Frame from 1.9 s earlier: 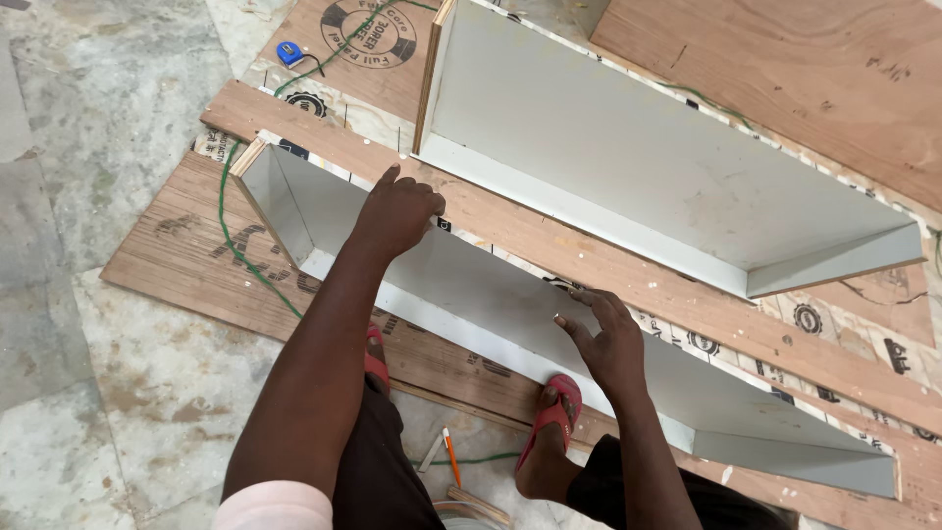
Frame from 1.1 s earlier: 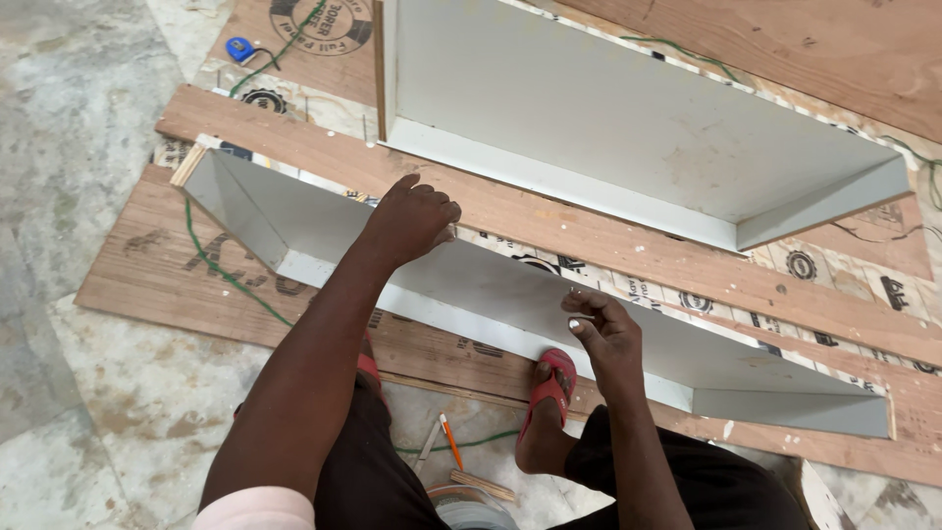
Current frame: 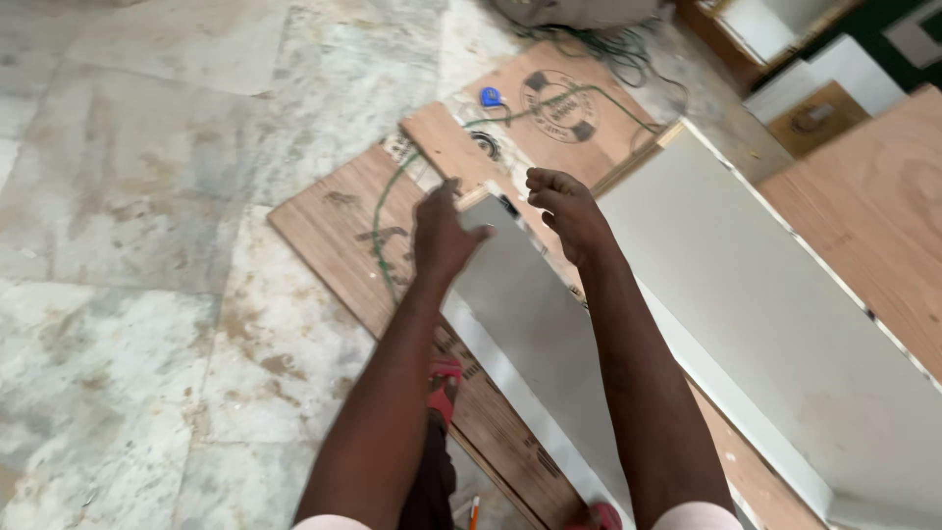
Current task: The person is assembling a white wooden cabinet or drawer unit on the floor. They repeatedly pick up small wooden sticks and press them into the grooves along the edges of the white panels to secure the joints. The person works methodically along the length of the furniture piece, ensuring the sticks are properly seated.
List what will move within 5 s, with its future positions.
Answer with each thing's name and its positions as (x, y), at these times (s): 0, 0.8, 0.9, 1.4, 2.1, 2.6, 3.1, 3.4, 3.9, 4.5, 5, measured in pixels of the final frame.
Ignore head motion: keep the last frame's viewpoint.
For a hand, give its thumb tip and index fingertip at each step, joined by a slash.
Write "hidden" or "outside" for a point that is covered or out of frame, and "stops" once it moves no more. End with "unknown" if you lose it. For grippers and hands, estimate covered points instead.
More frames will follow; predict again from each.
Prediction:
narrow white wooden drawer unit: (567, 375) (548, 375) (547, 376) (548, 377) (551, 374) (547, 373) (548, 373) stops
left hand: (492, 233)/(453, 178) (493, 232)/(472, 186) (493, 233)/(471, 187) (494, 232)/(470, 187) (487, 228)/(468, 189) (486, 228)/(468, 189) (487, 228)/(468, 190) (489, 228)/(471, 190) (485, 226)/(471, 190) (486, 225)/(472, 189) (480, 194)/(475, 178)
right hand: (532, 195)/(529, 174) (489, 197)/(479, 182) (487, 194)/(480, 184) (486, 185)/(485, 181) (485, 186)/(491, 196) (479, 202)/(492, 193) (490, 195)/(488, 186) (487, 178)/(490, 180) (496, 173)/(497, 177) (494, 187)/(495, 183) (501, 178)/(501, 172)

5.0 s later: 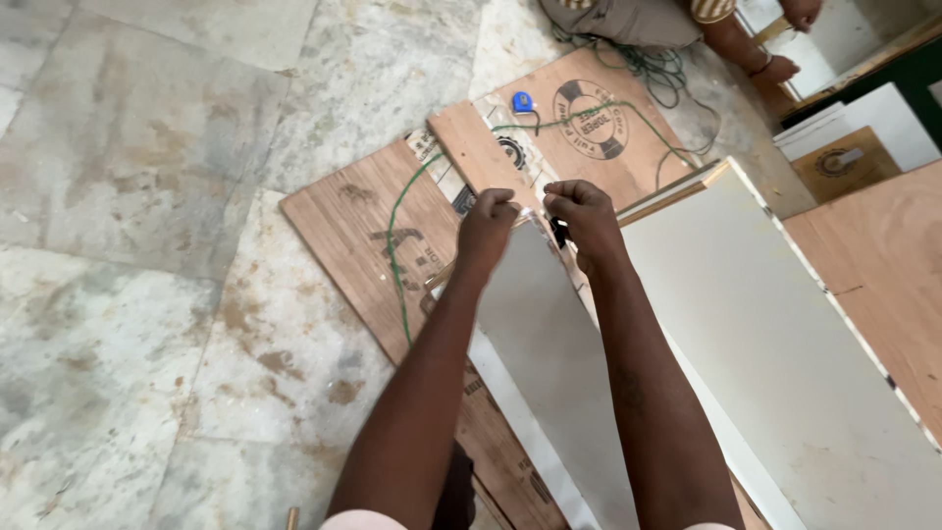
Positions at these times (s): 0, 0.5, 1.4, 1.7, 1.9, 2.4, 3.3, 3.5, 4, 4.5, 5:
narrow white wooden drawer unit: (578, 405) (579, 402) (580, 397) (582, 394) (583, 395) (586, 399) (608, 416) (608, 416) (608, 416) (631, 422) (659, 456)
left hand: (521, 210)/(516, 192) (519, 213)/(528, 209) (506, 202)/(520, 201) (513, 200)/(522, 203) (516, 200)/(522, 203) (509, 195)/(520, 200) (483, 183)/(481, 179) (578, 226)/(575, 210) (766, 495)/(765, 474) outside/(794, 520) (709, 477)/(732, 473)
right hand: (548, 198)/(547, 191) (551, 194)/(543, 188) (533, 209)/(531, 208) (528, 208)/(532, 205) (529, 208)/(533, 205) (528, 210)/(530, 207) (606, 244)/(604, 219) (631, 389)/(637, 390) outside outside outside

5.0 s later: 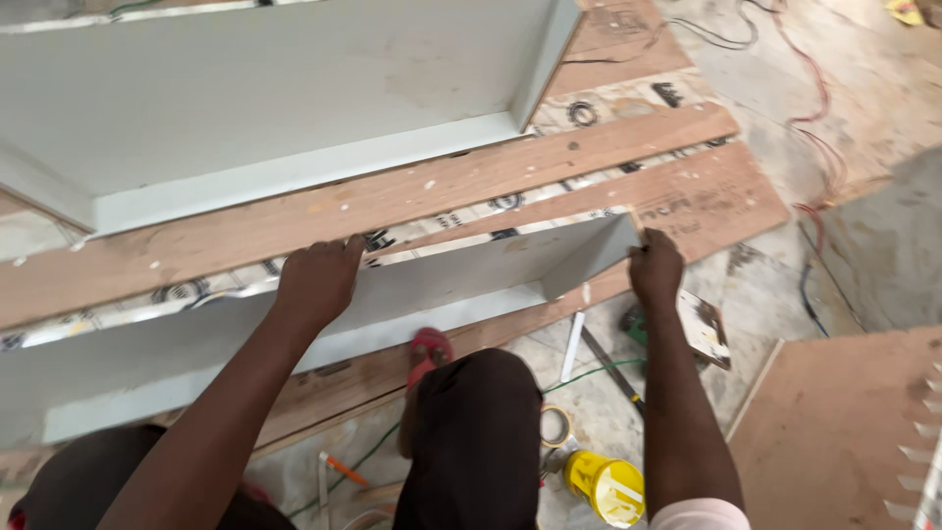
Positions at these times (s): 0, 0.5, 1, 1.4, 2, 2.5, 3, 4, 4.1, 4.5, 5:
narrow white wooden drawer unit: (302, 324) (212, 384) (121, 412) stops
left hand: (345, 273)/(353, 244) (261, 313)/(268, 284) (221, 329)/(204, 289) (356, 298)/(361, 307) (404, 305)/(376, 254) (426, 312)/(381, 242) (445, 322)/(435, 288) (451, 324)/(446, 302) (451, 325)/(447, 305) (457, 327)/(453, 310) (450, 319)/(452, 315)
right hand: (632, 248)/(644, 232) (575, 246)/(584, 228) (522, 247)/(538, 229) (461, 252)/(452, 258) (433, 291)/(416, 263) (426, 293)/(416, 272) (529, 247)/(534, 249) (531, 265)/(534, 256) (529, 264)/(533, 256) (533, 262)/(533, 254) (542, 242)/(533, 228)

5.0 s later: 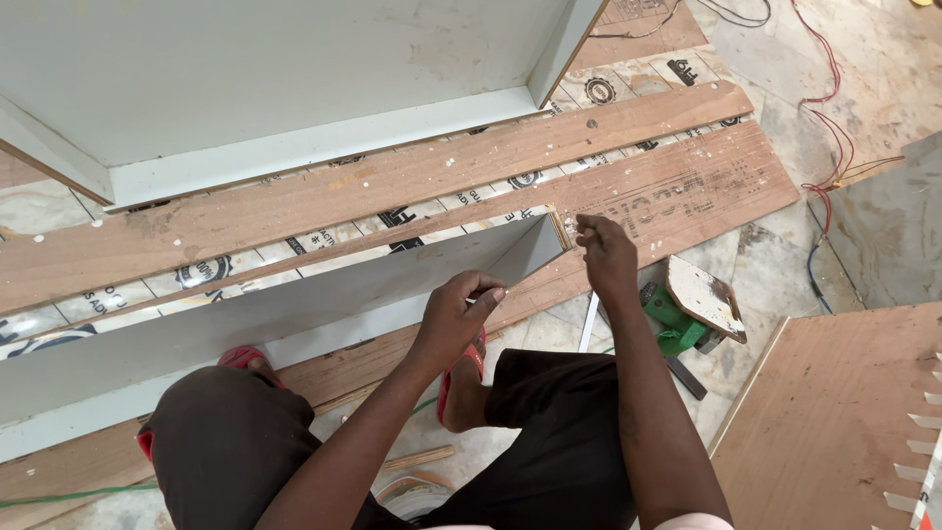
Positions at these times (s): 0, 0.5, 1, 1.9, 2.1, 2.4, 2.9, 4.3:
left hand: (500, 293)/(500, 289) (478, 270)/(459, 290) (472, 276)/(469, 268) (462, 269)/(456, 249) (435, 253)/(429, 249) (402, 224)/(401, 241) (432, 238)/(443, 239) (469, 327)/(463, 280)
right hand: (589, 229)/(581, 214) (550, 236)/(558, 210) (577, 222)/(579, 189) (579, 216)/(577, 202) (573, 212)/(573, 205) (577, 196)/(570, 194) (487, 250)/(484, 244) (472, 311)/(453, 308)

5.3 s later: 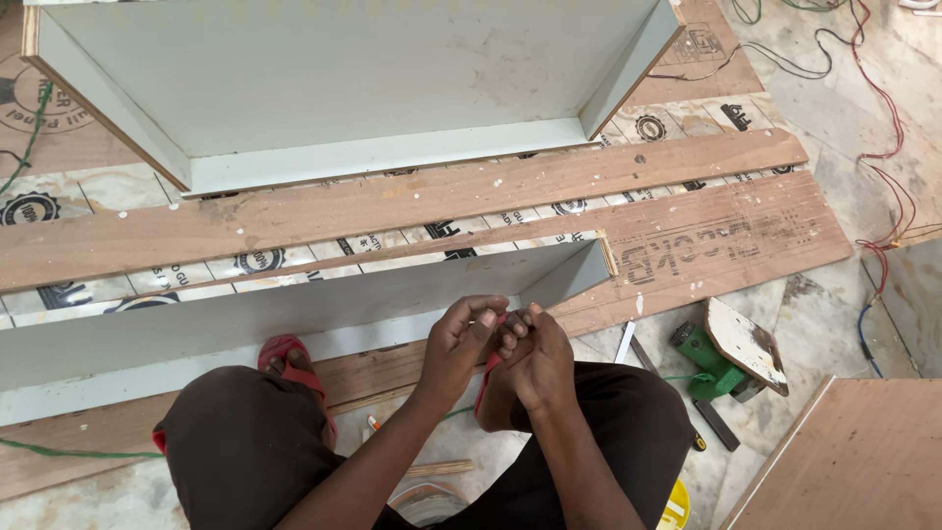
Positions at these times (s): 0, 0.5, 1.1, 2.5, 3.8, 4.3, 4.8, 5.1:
narrow white wooden drawer unit: (275, 321) (275, 321) (275, 321) (296, 316) (291, 335) (315, 316) (316, 309) (308, 310)
left hand: (487, 316)/(501, 305) (508, 336)/(501, 302) (534, 392)/(528, 328) (533, 245)/(514, 250) (471, 272)/(457, 275) (567, 249)/(555, 246) (597, 237)/(575, 235) (584, 238)/(566, 235)
right hand: (538, 305)/(530, 323) (529, 307)/(508, 327) (564, 309)/(528, 285) (615, 227)/(604, 237) (586, 236)/(592, 253) (604, 238)/(592, 250) (609, 229)/(590, 248) (599, 223)/(587, 240)

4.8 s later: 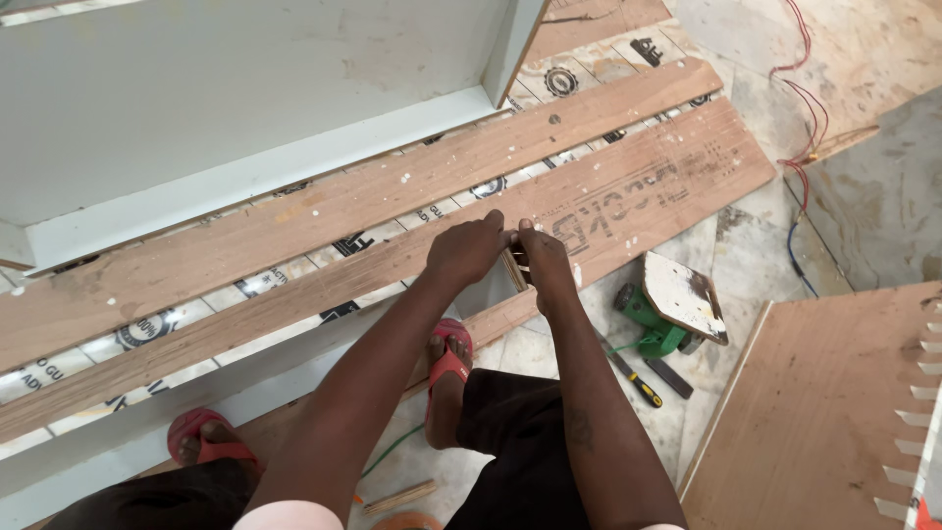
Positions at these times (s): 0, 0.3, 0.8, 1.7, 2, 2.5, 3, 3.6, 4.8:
narrow white wooden drawer unit: (199, 400) (192, 403) (178, 404) (155, 402) (158, 397) (174, 391) (191, 384) (193, 382) (161, 402)
left hand: (513, 233)/(492, 232) (500, 237)/(484, 233) (426, 265)/(426, 265) (419, 257)/(417, 257) (354, 270)/(355, 273) (452, 243)/(448, 245) (489, 223)/(473, 237) (497, 228)/(479, 236) (425, 263)/(414, 262)
right hand: (525, 221)/(512, 243) (513, 217)/(506, 235) (511, 234)/(509, 244) (500, 223)/(499, 231) (491, 216)/(495, 232) (501, 219)/(494, 231) (511, 220)/(500, 217) (510, 229)/(503, 218) (462, 235)/(499, 226)

